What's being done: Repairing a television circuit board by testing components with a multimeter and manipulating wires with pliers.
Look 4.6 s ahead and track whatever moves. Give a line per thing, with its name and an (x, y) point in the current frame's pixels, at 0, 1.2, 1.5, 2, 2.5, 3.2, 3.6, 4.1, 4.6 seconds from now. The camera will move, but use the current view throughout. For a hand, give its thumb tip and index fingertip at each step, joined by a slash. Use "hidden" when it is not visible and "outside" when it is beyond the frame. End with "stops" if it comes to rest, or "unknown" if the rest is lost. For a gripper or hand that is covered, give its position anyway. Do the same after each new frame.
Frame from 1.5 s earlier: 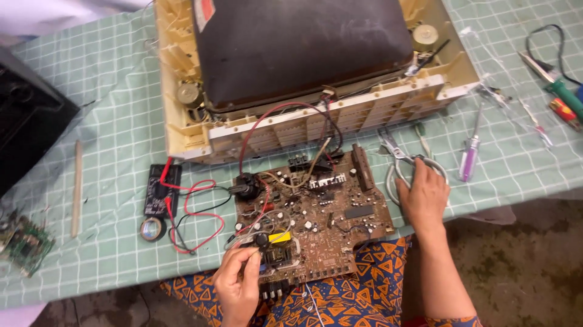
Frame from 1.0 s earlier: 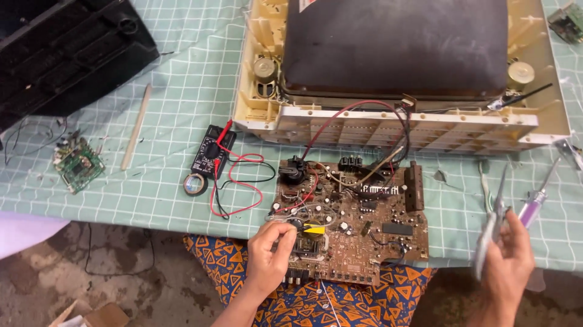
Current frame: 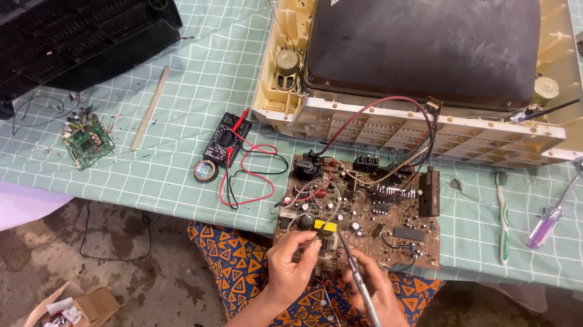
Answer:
grey-handled cutting pliers: (357, 275) (356, 291) (350, 289) (343, 284) stops
grey wire with black taped joint: (336, 207) (335, 228) (330, 223) stops
left hand: (317, 243)/(317, 237) (323, 261)/(335, 266) (326, 260)/(330, 260) (332, 259)/(336, 252) (335, 258)/(340, 253) (334, 258)/(335, 258) (335, 259)/(335, 260) (336, 262)/(337, 264) (333, 255)/(332, 253)
right hand: (357, 295)/(348, 252) (350, 305)/(352, 259) (340, 306)/(352, 260) (327, 306)/(356, 257) (332, 297)/(360, 255) (325, 309)/(360, 255) (325, 304)/(359, 256) (331, 299)/(361, 259) (331, 299)/(360, 259)

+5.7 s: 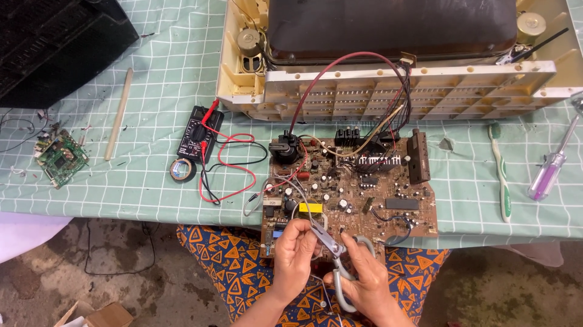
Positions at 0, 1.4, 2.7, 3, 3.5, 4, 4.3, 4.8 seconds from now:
grey-handled cutting pliers: (340, 263) (341, 264) (353, 265) (468, 215) (464, 170) (464, 174) stops
grey wire with black taped joint: (306, 201) (305, 200) (314, 201) (304, 202) (298, 200) (317, 204) (319, 206) (334, 205)
left hand: (316, 235)/(318, 236) (314, 234)/(315, 239) (318, 236)/(319, 238) (309, 235)/(313, 236) (300, 235)/(305, 233) (318, 244)/(321, 243) (318, 244)/(319, 242) (325, 252)/(325, 243)
right hand: (325, 280)/(347, 236) (326, 277)/(345, 237) (337, 274)/(352, 237) (442, 221)/(480, 199) (458, 182)/(480, 165) (346, 243)/(344, 238) (324, 247)/(326, 239) (331, 239)/(327, 223)

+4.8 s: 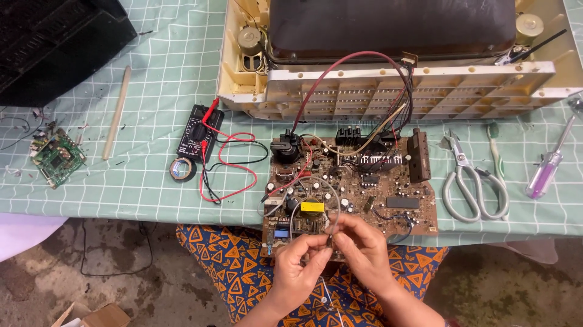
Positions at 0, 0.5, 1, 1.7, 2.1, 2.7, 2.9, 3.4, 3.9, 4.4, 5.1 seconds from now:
grey wire with black taped joint: (338, 203) (356, 206) (339, 199) (338, 200) (337, 200) (339, 199) (340, 199) (336, 200) (334, 200) (333, 200) (313, 202)
left hand: (330, 250)/(329, 242) (312, 245)/(314, 242) (319, 247)/(317, 241) (322, 243)/(319, 239) (324, 245)/(321, 238) (319, 243)/(323, 244) (320, 243)/(324, 249) (316, 246)/(319, 245) (322, 246)/(323, 247) (317, 243)/(316, 258) (304, 245)/(308, 256)
right hand: (336, 237)/(331, 221) (335, 241)/(331, 237) (328, 243)/(326, 237) (327, 239)/(327, 238) (329, 238)/(329, 241) (330, 236)/(331, 242) (329, 237)/(330, 242) (324, 242)/(324, 234) (330, 238)/(329, 241) (331, 234)/(329, 239) (335, 239)/(324, 237)

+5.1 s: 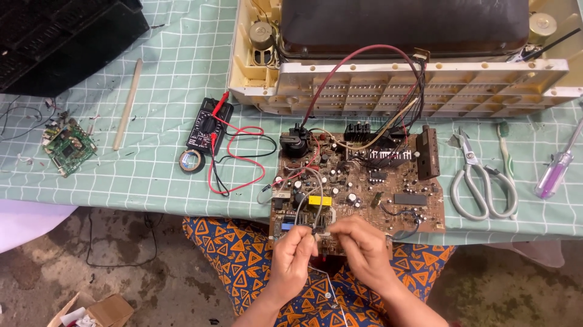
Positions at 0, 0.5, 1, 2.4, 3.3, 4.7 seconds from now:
grey wire with black taped joint: (322, 195) (328, 194) (346, 194) (351, 195) (364, 202) (349, 192)
left hand: (311, 237)/(315, 249) (317, 240)/(320, 249) (323, 243)/(321, 255) (331, 238)/(325, 234) (346, 248)/(350, 241) (334, 238)/(333, 237)
right hand: (342, 232)/(332, 230) (336, 229)/(327, 226) (337, 225)/(330, 231) (336, 239)/(341, 241) (358, 235)/(352, 240) (359, 219)/(359, 225)

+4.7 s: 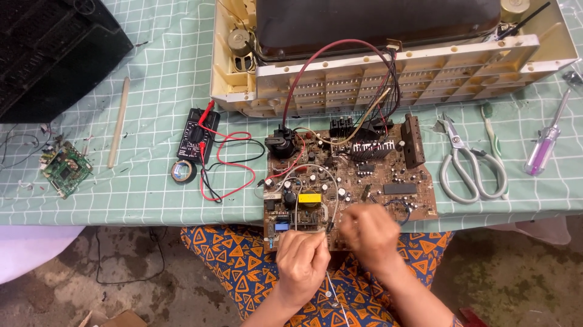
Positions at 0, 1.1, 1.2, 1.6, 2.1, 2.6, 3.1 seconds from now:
grey-handled cutting pliers: (464, 154) (465, 149) (461, 146) (458, 147) (455, 157) (472, 199) (337, 232)
grey wire with black taped joint: (335, 189) (298, 175) (297, 171) (299, 169) (293, 163) (295, 162) (272, 165)
left hand: (324, 236)/(323, 234) (308, 215)/(297, 207) (308, 211)/(298, 204) (303, 212)/(297, 206) (298, 209)/(301, 204) (302, 208)/(307, 199) (256, 206)/(246, 191)
right hand: (347, 214)/(348, 220) (462, 154)/(468, 170) (458, 148)/(466, 165) (455, 146)/(471, 122) (450, 174)/(472, 158) (456, 209)/(474, 180) (332, 254)/(330, 206)

